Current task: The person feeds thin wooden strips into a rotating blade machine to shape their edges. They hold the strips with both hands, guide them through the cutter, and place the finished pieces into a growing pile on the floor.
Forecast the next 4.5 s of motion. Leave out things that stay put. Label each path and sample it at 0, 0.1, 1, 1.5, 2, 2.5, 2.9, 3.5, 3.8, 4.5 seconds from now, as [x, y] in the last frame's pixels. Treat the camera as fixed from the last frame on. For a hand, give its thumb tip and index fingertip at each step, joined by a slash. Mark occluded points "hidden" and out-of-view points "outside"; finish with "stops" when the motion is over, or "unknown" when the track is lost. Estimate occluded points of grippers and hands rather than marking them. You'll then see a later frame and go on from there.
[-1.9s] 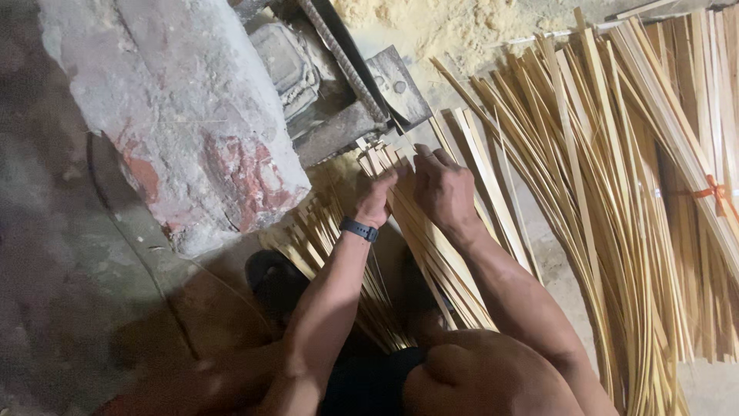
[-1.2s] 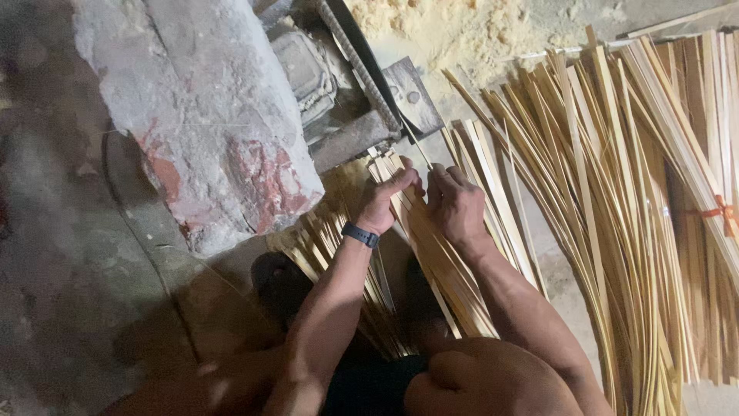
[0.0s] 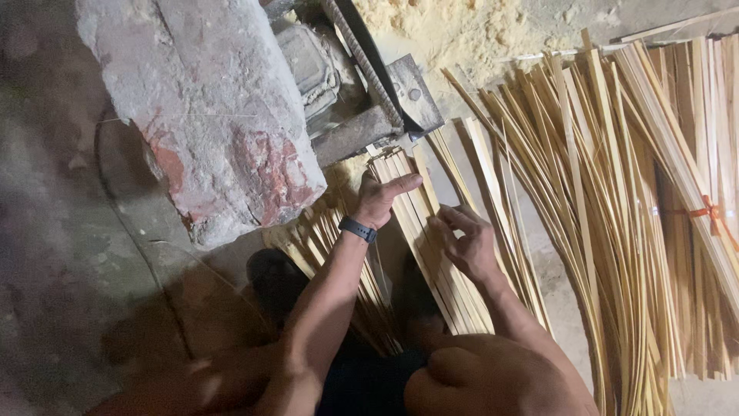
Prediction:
thin wooden strip: [436, 210] [451, 204] [459, 184] hidden hidden hidden hidden hidden hidden hidden
thin wooden strip: hidden hidden hidden hidden hidden [452, 196] [435, 167] hidden hidden hidden
thin wooden strip: hidden hidden hidden hidden hidden hidden hidden [442, 201] [431, 162] hidden
left hand: [414, 183]/[413, 169] [412, 181]/[413, 168] [412, 179]/[394, 171] [413, 179]/[411, 174] [407, 181]/[409, 180] [411, 181]/[411, 162] [407, 177]/[396, 170] [415, 180]/[415, 172] [404, 183]/[394, 173] [415, 180]/[415, 175]
right hand: [443, 219]/[442, 205] [448, 209]/[450, 197] [460, 191]/[454, 179] [447, 187]/[446, 177] [440, 174]/[433, 161] [457, 207]/[454, 196] [436, 170]/[435, 159] [445, 206]/[440, 199] [433, 169]/[431, 157] [445, 227]/[442, 224]

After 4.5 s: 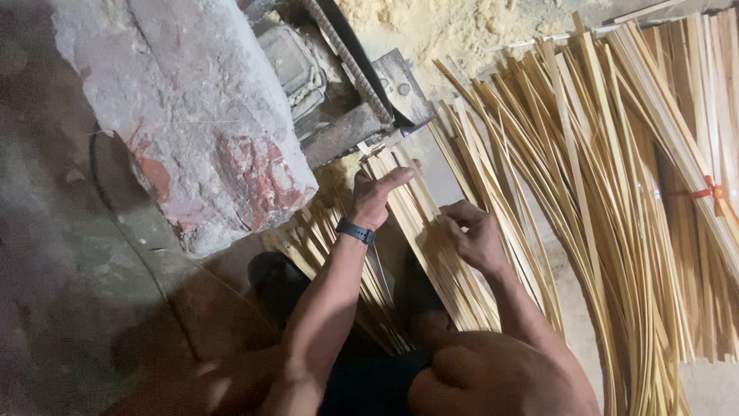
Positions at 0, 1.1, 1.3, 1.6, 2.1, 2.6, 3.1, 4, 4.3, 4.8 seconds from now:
thin wooden strip: [436, 213] [419, 154] [459, 186] hidden hidden hidden hidden hidden hidden hidden
thin wooden strip: hidden hidden hidden [439, 191] [425, 157] hidden hidden hidden hidden hidden
thin wooden strip: hidden hidden hidden hidden hidden [444, 190] [420, 152] hidden hidden hidden
right hand: [442, 222]/[439, 218] [427, 166]/[421, 159] [463, 195]/[460, 184] [443, 195]/[437, 189] [434, 173]/[428, 159] [449, 200]/[449, 190] [419, 162]/[423, 149] [429, 162]/[425, 151] [424, 167]/[422, 153] [447, 190]/[443, 175]

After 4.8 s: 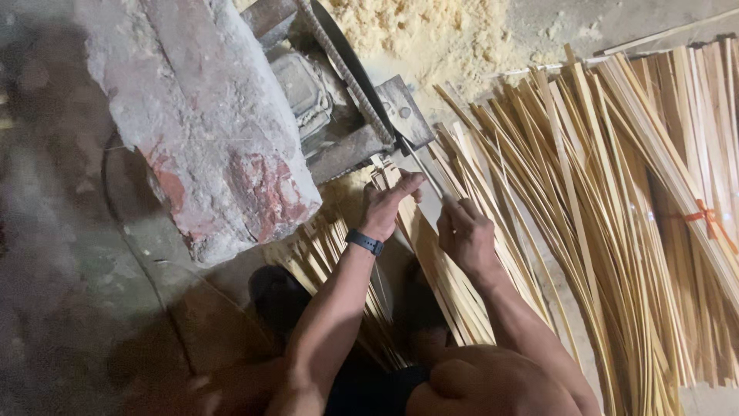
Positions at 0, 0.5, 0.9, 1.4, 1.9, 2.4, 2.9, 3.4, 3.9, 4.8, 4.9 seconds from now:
bundle of thin wooden strips: [435, 257] [429, 257] [432, 255] [430, 257] [430, 257] [432, 257] [436, 257] [433, 258] [434, 258] [451, 288] [459, 289]
thin wooden strip: [441, 196] [417, 171] hidden hidden hidden hidden hidden hidden hidden hidden hidden
thin wooden strip: hidden hidden hidden hidden [442, 221] [419, 170] hidden hidden hidden hidden hidden
thin wooden strip: hidden hidden hidden hidden hidden hidden [444, 211] [419, 169] hidden hidden hidden
left hand: [417, 183]/[417, 181] [400, 197]/[406, 192] [415, 196]/[414, 197] [408, 206]/[409, 204] [413, 197]/[415, 193] [403, 191]/[410, 187] [418, 194]/[419, 199] [405, 193]/[405, 186] [419, 196]/[409, 203] [452, 206]/[458, 205] [459, 206]/[463, 208]
right hand: [446, 208]/[441, 194] [417, 184]/[420, 169] [447, 235]/[457, 213] [444, 233]/[441, 225] [445, 229]/[449, 225] [416, 180]/[419, 176] [446, 223]/[447, 206] [412, 191]/[417, 159] [444, 235]/[449, 213] [503, 283]/[497, 275] [508, 293]/[502, 285]

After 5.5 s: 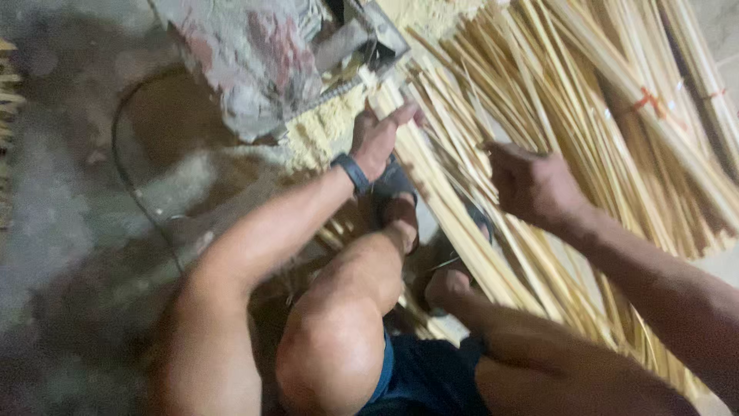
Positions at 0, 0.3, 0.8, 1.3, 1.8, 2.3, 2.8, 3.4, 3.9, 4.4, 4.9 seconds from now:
bundle of thin wooden strips: [448, 208] [450, 186] [439, 184] [443, 180] [436, 167] [439, 187] [434, 159] [433, 162] [434, 178] stops
thin wooden strip: [485, 148] [429, 110] [394, 83] hidden hidden hidden hidden hidden hidden hidden hidden
thin wooden strip: hidden hidden hidden [419, 114] [415, 84] [436, 96] hidden hidden hidden hidden hidden
thin wooden strip: hidden hidden hidden hidden hidden hidden hidden [418, 119] [403, 80] hidden hidden
left hand: [410, 110]/[413, 111] [395, 87]/[401, 93] [390, 109]/[393, 113] [399, 106]/[402, 115] [382, 104]/[383, 112] [391, 127]/[391, 131] [396, 103]/[399, 91] [385, 119]/[392, 102] [385, 114]/[388, 115] [393, 105]/[398, 105] [384, 115]/[389, 107]
right hand: [502, 158]/[489, 152] [433, 112]/[430, 118] [392, 96]/[398, 89] [430, 124]/[424, 116] [421, 93]/[415, 85] [432, 107]/[429, 97] [422, 131]/[420, 118] [421, 123]/[419, 119] [408, 84]/[408, 89] [433, 111]/[431, 105] [391, 84]/[394, 75]

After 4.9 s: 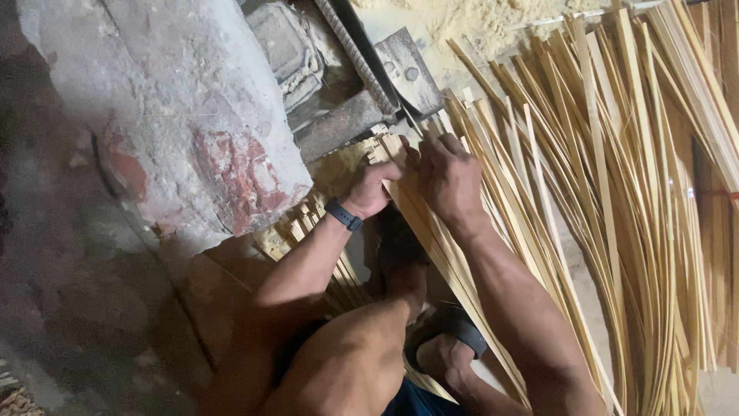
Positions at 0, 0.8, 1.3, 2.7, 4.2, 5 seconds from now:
thin wooden strip: hidden [441, 182] [435, 151] hidden hidden hidden
left hand: [401, 167]/[409, 156] [410, 168]/[409, 166] [412, 161]/[419, 158] [421, 169]/[422, 164] [413, 166]/[400, 155] [402, 165]/[401, 154]
right hand: [411, 149]/[417, 138] [439, 192]/[439, 180] [435, 159]/[437, 149] [481, 194]/[487, 174] [429, 157]/[432, 156] [428, 154]/[425, 131]

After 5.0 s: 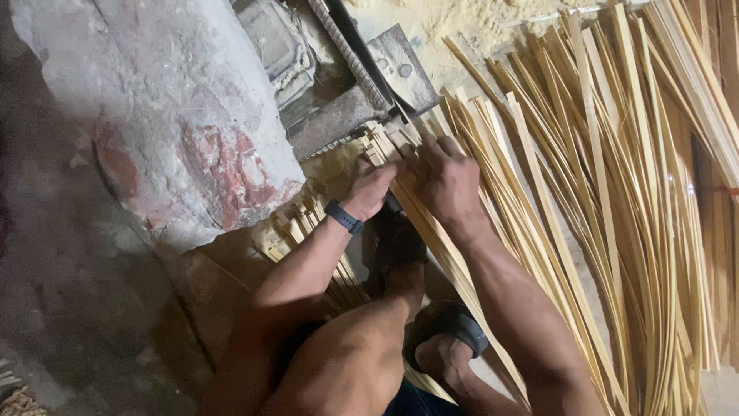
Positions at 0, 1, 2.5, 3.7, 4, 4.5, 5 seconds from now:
thin wooden strip: hidden hidden hidden [438, 155] [422, 134] hidden hidden
thin wooden strip: hidden hidden hidden hidden hidden [453, 190] [419, 138]
left hand: [399, 162]/[398, 152] [401, 168]/[365, 158] [418, 172]/[423, 168] [407, 171]/[411, 169] [403, 167]/[396, 156] [418, 165]/[414, 172] [399, 160]/[381, 158]
right hand: [423, 150]/[419, 127] [409, 153]/[416, 143] [455, 193]/[450, 186] [445, 162]/[440, 157] [419, 148]/[423, 148] [453, 199]/[450, 189] [423, 158]/[414, 142]

